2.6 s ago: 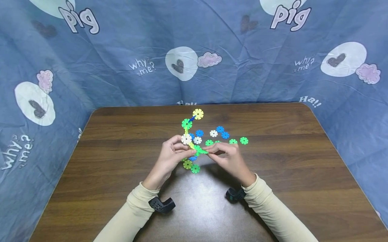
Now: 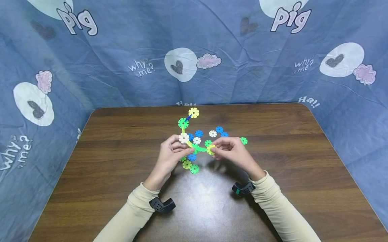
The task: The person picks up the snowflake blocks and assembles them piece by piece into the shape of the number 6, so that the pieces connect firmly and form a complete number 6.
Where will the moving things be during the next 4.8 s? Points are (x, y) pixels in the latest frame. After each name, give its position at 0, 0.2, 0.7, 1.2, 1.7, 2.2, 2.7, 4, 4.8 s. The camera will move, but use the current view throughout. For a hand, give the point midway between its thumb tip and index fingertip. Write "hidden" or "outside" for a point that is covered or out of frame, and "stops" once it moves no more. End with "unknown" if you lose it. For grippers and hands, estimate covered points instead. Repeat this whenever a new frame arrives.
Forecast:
multicolored snowflake block chain: (184, 138) (184, 138) (184, 139) (185, 140) (183, 137) (184, 131) (179, 131) (178, 131) (181, 130)
yellow snowflake block: (211, 149) (211, 149) (211, 150) (210, 153) (207, 149) (205, 147) (199, 150) stops
green snowflake block: (244, 141) (244, 141) (244, 141) (244, 141) (244, 141) (244, 141) (244, 141) (243, 142) (208, 152)
right hand: (205, 149) (205, 149) (205, 147) (203, 148) (203, 147) (204, 148) (200, 151) (234, 142) (205, 152)

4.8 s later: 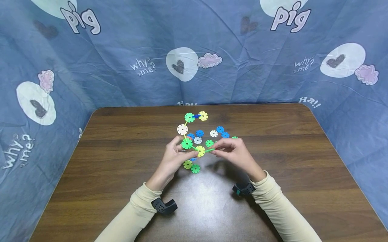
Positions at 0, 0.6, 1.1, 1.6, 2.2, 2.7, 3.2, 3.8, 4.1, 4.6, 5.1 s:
multicolored snowflake block chain: (182, 129) (183, 128) (184, 129) (185, 128) (187, 124) stops
yellow snowflake block: (200, 151) (200, 151) (200, 152) (200, 153) (198, 148) stops
green snowflake block: (210, 150) (210, 150) (207, 151) (206, 153) (204, 149) stops
green snowflake block: (235, 138) (235, 138) (235, 138) (235, 138) (235, 138) (235, 139) (235, 139) (223, 141) (215, 144) (213, 146) (212, 148)
left hand: (189, 146) (189, 146) (190, 146) (190, 146) (195, 152) stops
right hand: (206, 150) (206, 150) (204, 152) (203, 153) (202, 150) (221, 138) (229, 140) (218, 141) (212, 144) (209, 146) (208, 147)

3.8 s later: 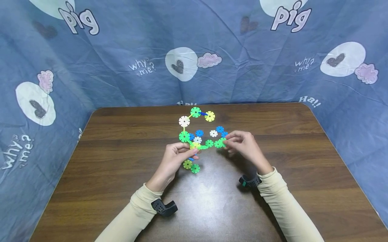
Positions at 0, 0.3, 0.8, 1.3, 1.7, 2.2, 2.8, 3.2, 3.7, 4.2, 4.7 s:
multicolored snowflake block chain: (184, 121) (184, 121) (185, 121) (185, 123) (185, 126) (195, 120) (194, 119) (191, 116) (190, 115) (192, 114) (194, 115)
yellow snowflake block: (195, 146) (195, 146) (195, 145) (196, 148) (197, 151) (196, 146) (190, 143) (187, 142) stops
green snowflake block: (203, 147) (203, 147) (203, 147) (203, 149) (205, 151) (203, 150) (196, 147) (194, 146) stops
green snowflake block: (222, 142) (215, 145) (213, 147) (212, 149) (212, 151) (210, 152) (203, 151) (201, 149) stops
green snowflake block: (218, 145) (218, 145) (218, 145) (218, 145) (218, 145) (218, 145) (218, 145) (218, 145) (219, 145) (210, 145) (209, 148)
right hand: (218, 141) (212, 145) (209, 147) (208, 148) (207, 150) (206, 152) (205, 150) (212, 145) (212, 146) (206, 146) (204, 148)

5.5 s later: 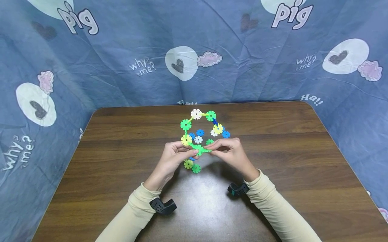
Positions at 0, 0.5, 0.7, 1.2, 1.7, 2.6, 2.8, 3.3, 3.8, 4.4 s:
multicolored snowflake block chain: (196, 114) (198, 113) (195, 111) (191, 108) (191, 108) (191, 109) (192, 109) (193, 108) stops
green snowflake block: (206, 151) (207, 150) (205, 146) stops
blue snowflake block: (226, 134) (226, 134) (226, 134) (226, 134) (226, 135) (223, 138) (223, 139) (214, 143) (211, 145) (210, 145)
right hand: (202, 152) (201, 150) (201, 146) (217, 136) (220, 135) (216, 137) (217, 139) (212, 142) (208, 144) (206, 144)

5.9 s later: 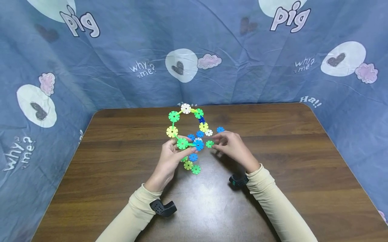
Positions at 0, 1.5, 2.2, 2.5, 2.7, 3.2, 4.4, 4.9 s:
multicolored snowflake block chain: (186, 108) (190, 109) (192, 111) (195, 113) (193, 109) (197, 109) (189, 106) (191, 107)
green snowflake block: (210, 144) (209, 144) (206, 148) (204, 151) (203, 148) (201, 145) (199, 141) (199, 142)
green snowflake block: (196, 169) (196, 169) (196, 169) (196, 169) (196, 169) (196, 169) (197, 164) (209, 137)
right hand: (206, 142) (204, 144) (201, 148) (200, 150) (200, 148) (196, 144) (193, 161) (206, 135)

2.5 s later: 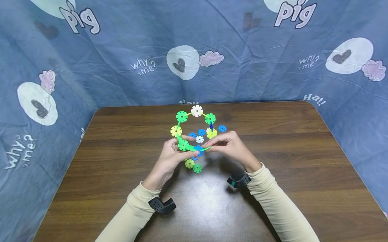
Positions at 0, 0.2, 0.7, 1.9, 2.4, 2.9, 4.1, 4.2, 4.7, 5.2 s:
multicolored snowflake block chain: (196, 111) (195, 107) (199, 107) (191, 104) (192, 105) (195, 107) (189, 105) (187, 104) (191, 105) (196, 107)
yellow snowflake block: (176, 131) (175, 129) (175, 124) (170, 125) (171, 125) (173, 124) (168, 124) (166, 124) (169, 125) (173, 125)
green snowflake block: (179, 138) (178, 137) (177, 132) (173, 132) (175, 132) (175, 131) (171, 131) (170, 131) (173, 132) (176, 132)
green snowflake block: (184, 145) (183, 142) (180, 139) (177, 139) (178, 139) (178, 139) (175, 139) (174, 138) (177, 140) (179, 140)
green snowflake block: (191, 149) (190, 146) (188, 143) (185, 142) (186, 142) (186, 142) (184, 142) (183, 141) (184, 142) (187, 143)
blue snowflake block: (198, 151) (198, 148) (195, 143) (193, 142) (193, 142) (194, 143) (191, 140) (190, 140) (192, 141) (194, 143)
green snowflake block: (206, 149) (204, 147) (202, 143) (200, 140) (201, 140) (201, 141) (198, 139) (197, 139) (199, 140) (201, 143)
green snowflake block: (198, 168) (198, 168) (198, 168) (198, 162) (210, 136) (209, 137) (205, 135) (203, 135) (207, 137) (209, 139)
right hand: (201, 149) (201, 147) (198, 143) (194, 160) (207, 134) (207, 134) (201, 137) (198, 140) (189, 155) (199, 138)

